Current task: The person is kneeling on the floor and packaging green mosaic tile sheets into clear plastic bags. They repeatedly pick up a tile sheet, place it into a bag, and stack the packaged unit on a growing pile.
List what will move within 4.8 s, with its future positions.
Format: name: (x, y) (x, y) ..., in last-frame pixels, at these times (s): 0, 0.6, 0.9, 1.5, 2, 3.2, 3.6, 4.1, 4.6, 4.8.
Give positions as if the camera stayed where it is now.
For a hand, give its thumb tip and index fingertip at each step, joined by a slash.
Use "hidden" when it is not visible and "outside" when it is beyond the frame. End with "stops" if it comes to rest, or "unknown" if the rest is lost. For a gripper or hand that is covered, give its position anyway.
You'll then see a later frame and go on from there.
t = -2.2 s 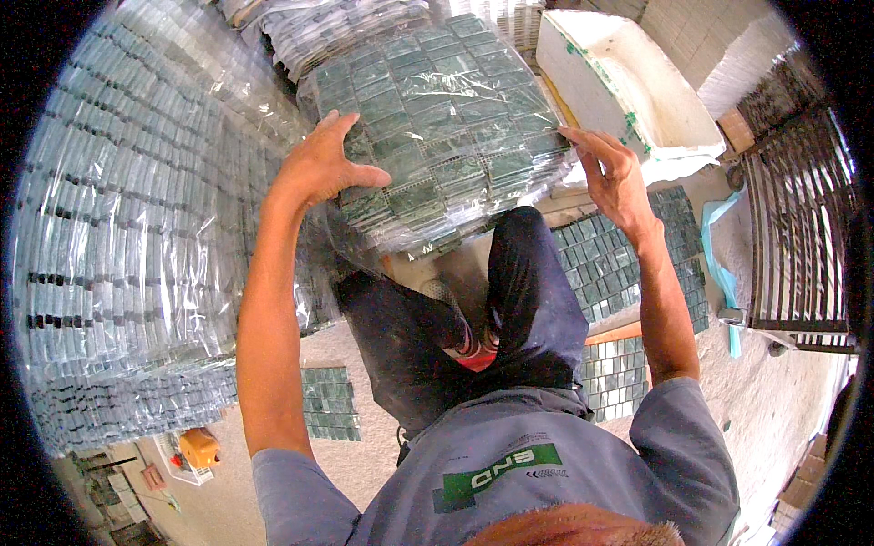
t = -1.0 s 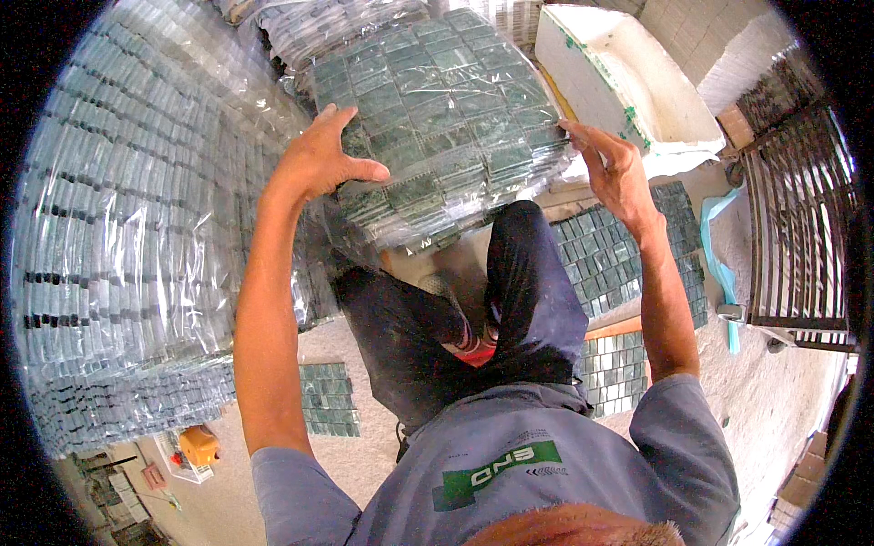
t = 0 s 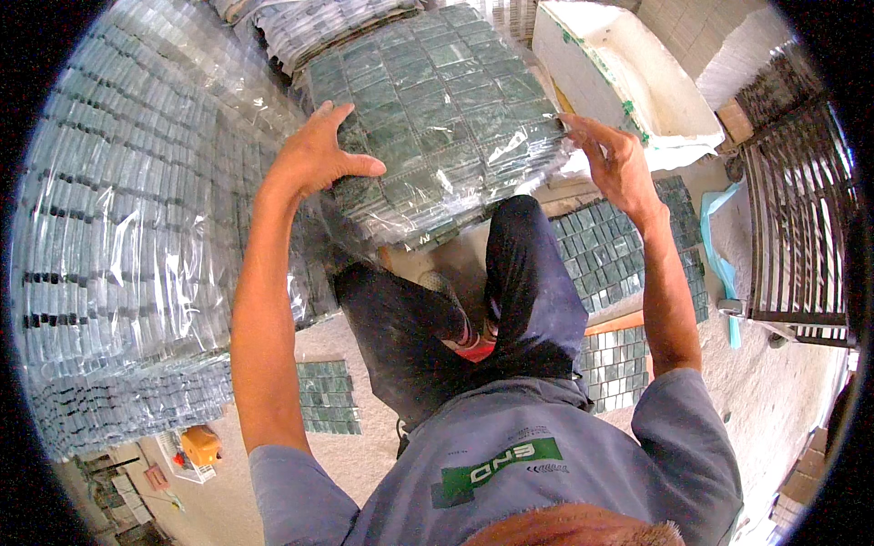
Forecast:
clear plastic bag: (434, 109) (426, 108) (421, 108) (420, 121) (409, 93) (398, 92) (398, 90) (387, 92) stops
left hand: (376, 171)/(343, 105) (373, 171)/(341, 105) (375, 166)/(344, 102) (354, 163)/(335, 107) (359, 181)/(341, 111) (367, 179)/(344, 110) stops
right hand: (585, 140)/(568, 117) (509, 59)/(497, 33) (462, 52)/(466, 37) (589, 186)/(587, 174) (547, 248)/(550, 227) (554, 247)/(548, 228) (593, 197)/(595, 192) (439, 41)/(433, 14) (457, 15)/(461, 13) (448, 7)/(462, 11)

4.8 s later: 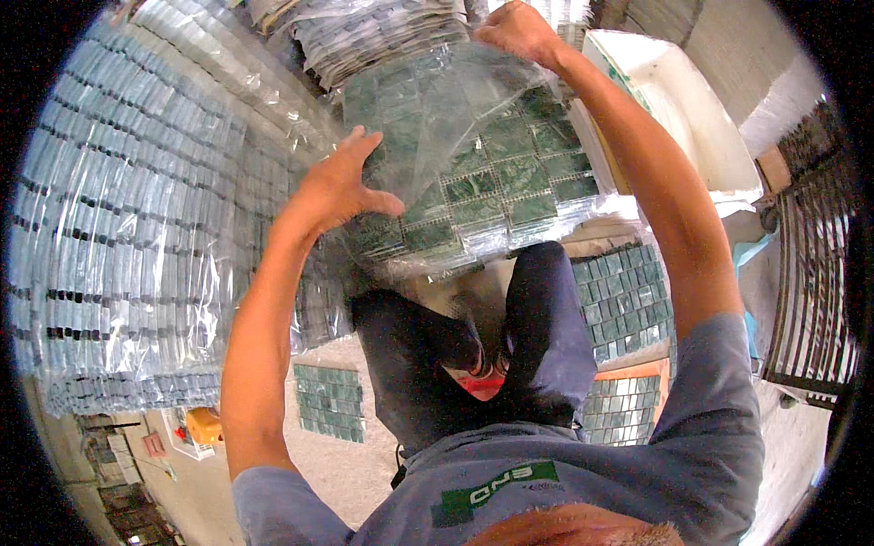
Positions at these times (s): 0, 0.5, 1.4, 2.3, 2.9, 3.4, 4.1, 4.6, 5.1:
clear plastic bag: (417, 120) (432, 115) (393, 127) (399, 121) (385, 127) (401, 130) (395, 162) (403, 138) (390, 125)
left hand: (389, 213)/(365, 140) (378, 218)/(370, 142) (345, 239)/(332, 163) (352, 235)/(344, 155) (339, 247)/(326, 169) (362, 225)/(349, 149) (355, 253)/(341, 172) (366, 257)/(345, 188) (377, 264)/(347, 193)
right hand: (481, 35)/(497, 39) (469, 38)/(490, 34) (451, 43)/(469, 34) (473, 40)/(487, 40) (451, 45)/(466, 51) (496, 30)/(499, 28) (479, 51)/(479, 43) (467, 52)/(476, 65) (438, 33)/(444, 33)

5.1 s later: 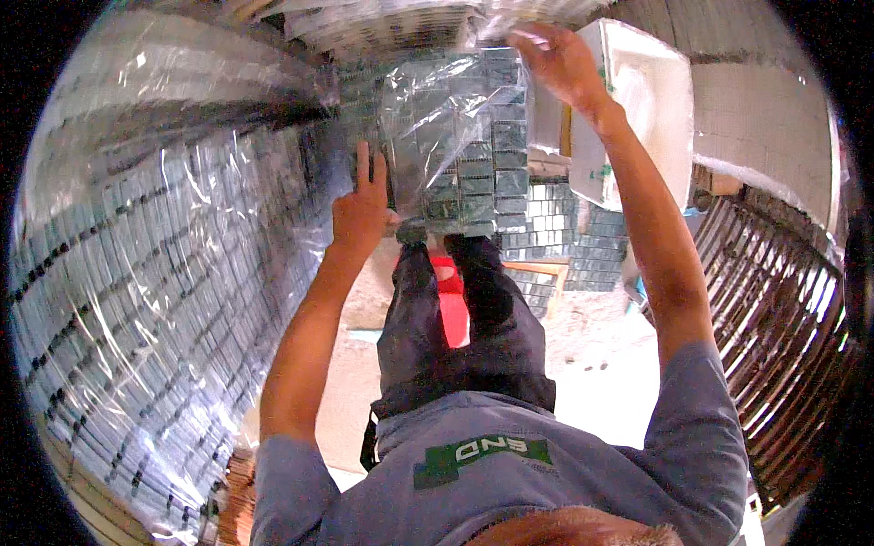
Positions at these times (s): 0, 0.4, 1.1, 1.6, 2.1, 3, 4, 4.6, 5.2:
clear plastic bag: (430, 116) (423, 130) (420, 130) (429, 152) (448, 158) (448, 170) (436, 134) stops
left hand: (392, 217)/(374, 155) (391, 211)/(379, 156) (394, 213)/(378, 154) (401, 210)/(383, 154) (395, 211)/(382, 154) (393, 212)/(380, 155) (400, 187)/(373, 141) (391, 164)/(381, 126) (384, 139)/(376, 104)
right hand: (512, 43)/(516, 29) (443, 102)/(442, 74) (419, 89)/(418, 62) (468, 135)/(461, 128) (528, 204)/(522, 194) (577, 232)/(568, 216) (496, 224)/(502, 196) (493, 172)/(507, 133) (487, 154)/(511, 119)

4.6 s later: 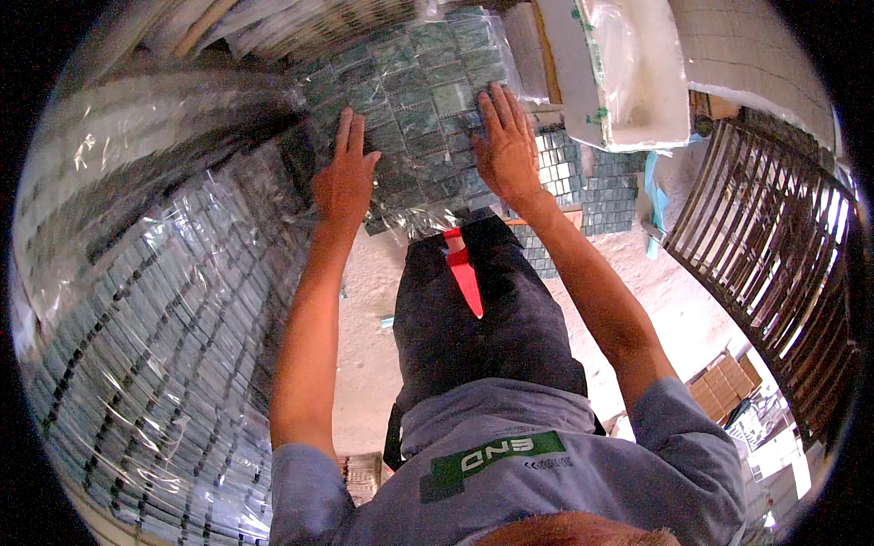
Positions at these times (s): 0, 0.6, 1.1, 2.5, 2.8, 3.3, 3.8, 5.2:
clear plastic bag: (412, 120) (414, 119) (416, 118) (440, 135) (435, 136) (403, 131) (378, 150) (390, 193)
green mosaic tile sheet: (556, 167) (556, 167) (556, 167) (556, 167) (556, 167) (556, 167) (554, 134) (561, 134)
left hand: (377, 154)/(355, 119) (363, 131)/(345, 99) (371, 134)/(344, 100) (372, 147)/(344, 96) (370, 150)/(340, 99) (356, 156)/(332, 103) (349, 167)/(333, 103) (334, 170)/(315, 111)
right hand: (481, 137)/(486, 95) (470, 121)/(486, 80) (504, 62)/(520, 40) (525, 203)/(523, 186) (540, 213)/(540, 198) (508, 168)/(507, 151) (510, 165)/(503, 149) (496, 159)/(492, 145)

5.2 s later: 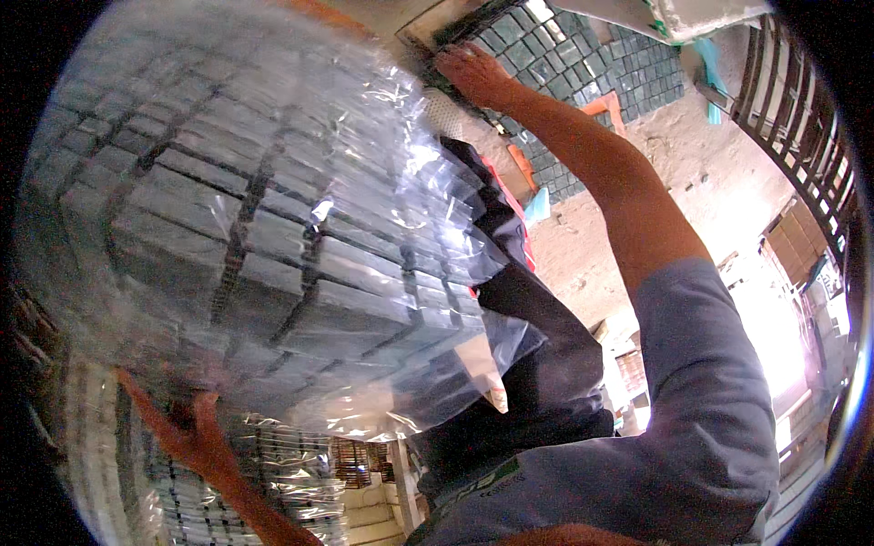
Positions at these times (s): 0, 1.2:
right hand: (453, 78)/(436, 61) (476, 72)/(466, 62)

